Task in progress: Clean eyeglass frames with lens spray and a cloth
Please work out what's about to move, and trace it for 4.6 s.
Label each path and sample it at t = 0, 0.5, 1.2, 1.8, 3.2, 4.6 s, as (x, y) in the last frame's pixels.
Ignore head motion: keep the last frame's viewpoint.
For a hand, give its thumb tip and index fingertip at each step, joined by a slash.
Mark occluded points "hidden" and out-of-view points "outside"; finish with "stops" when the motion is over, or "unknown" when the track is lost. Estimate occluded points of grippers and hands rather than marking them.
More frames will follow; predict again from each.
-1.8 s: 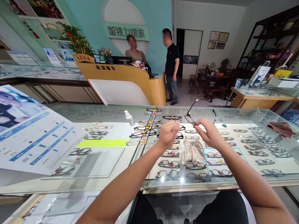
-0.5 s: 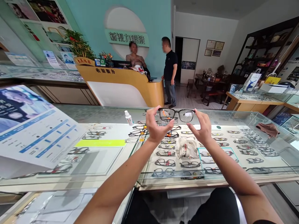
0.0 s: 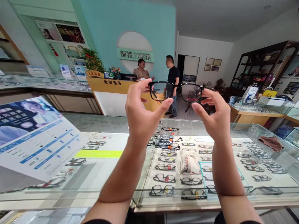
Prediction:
black-framed eyeglasses: (177, 91) (180, 94) (185, 97) (183, 97) (184, 94) (180, 95)
left hand: (172, 100)/(152, 77) (176, 103)/(162, 83) (181, 107)/(169, 84) (178, 107)/(169, 86) (178, 101)/(164, 87) (179, 101)/(159, 83)
right hand: (193, 102)/(198, 86) (195, 106)/(198, 94) (199, 107)/(199, 96) (196, 107)/(198, 100) (193, 103)/(203, 94) (206, 100)/(203, 92)

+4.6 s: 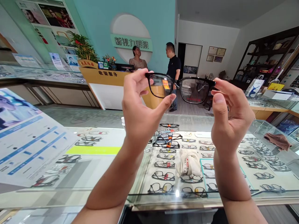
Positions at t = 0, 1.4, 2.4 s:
black-framed eyeglasses: (179, 88) (186, 91) (191, 93)
left hand: (179, 96)/(151, 71) (186, 101)/(155, 75) (177, 90)/(187, 102)
right hand: (216, 95)/(213, 83) (224, 86)/(211, 83) (190, 108)/(187, 88)

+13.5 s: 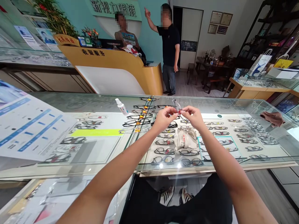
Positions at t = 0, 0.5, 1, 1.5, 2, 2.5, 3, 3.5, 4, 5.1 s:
thin clear-rimmed eyeglasses: (177, 108) (176, 108) (177, 109) (195, 101) (192, 103) (183, 105) (180, 103) (183, 105) (181, 106) (192, 100)
left hand: (179, 114)/(176, 113) (178, 115)/(175, 115) (179, 114)/(173, 116) (174, 107)/(169, 109) (163, 106)/(163, 106) (176, 108)/(173, 115) (179, 110)/(177, 112) (182, 114)/(179, 115) (173, 107)/(170, 109) (126, 98)/(116, 97)
right hand: (179, 111)/(181, 113) (178, 112)/(181, 114) (177, 113)/(180, 115) (190, 102)/(192, 104) (189, 103)/(194, 103) (184, 112)/(180, 109) (182, 108)/(183, 107) (181, 110)/(181, 110) (180, 112)/(180, 110) (188, 106)/(190, 104)

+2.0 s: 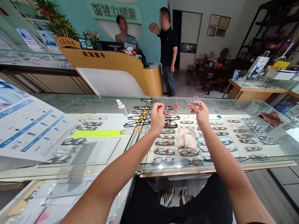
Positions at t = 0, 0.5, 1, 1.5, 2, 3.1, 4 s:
thin clear-rimmed eyeglasses: (192, 104) (182, 106) (180, 104) (183, 106) (181, 107) (192, 101) (193, 102)
small white lens spray bottle: (122, 108) (122, 108) (122, 108) (122, 108) (122, 108) (122, 108) (160, 107)
left hand: (163, 107)/(163, 107) (176, 109)/(173, 116) (179, 111)/(177, 113) (182, 114)/(179, 115) (173, 108)/(170, 110) (127, 100)/(117, 98) (157, 92)/(158, 100)
right hand: (189, 104)/(193, 104) (184, 113)/(180, 109) (182, 109)/(183, 107) (181, 110)/(181, 111) (180, 112)/(180, 111) (188, 107)/(189, 104) (191, 104)/(193, 107)

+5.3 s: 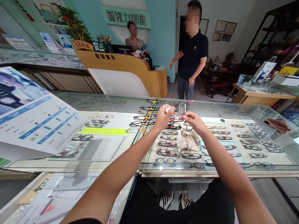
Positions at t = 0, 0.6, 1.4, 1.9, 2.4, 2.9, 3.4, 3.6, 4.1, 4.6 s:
thin clear-rimmed eyeglasses: (184, 111) (190, 108) (191, 108) (191, 109) (191, 108) (196, 106) stops
small white lens spray bottle: (170, 111) (171, 111) (119, 105) (121, 108) (124, 110) stops
beige cleaning cloth: (188, 141) (188, 141) (188, 141) (188, 141) (188, 141) (188, 141) (190, 141) (190, 141) (190, 141) (189, 134)
left hand: (174, 106)/(172, 113) (172, 102)/(173, 112) (126, 103)/(121, 102) (127, 101)/(125, 103) (126, 105)/(114, 104) (174, 112)/(166, 115) (189, 145)/(179, 142) (189, 139)/(183, 138) (190, 143)/(184, 135) (189, 127)/(183, 127)
right hand: (182, 115)/(184, 119) (188, 110)/(188, 113) (192, 109)/(190, 111) (191, 109)/(191, 111) (191, 109)/(191, 111) (196, 106)/(196, 108) stops

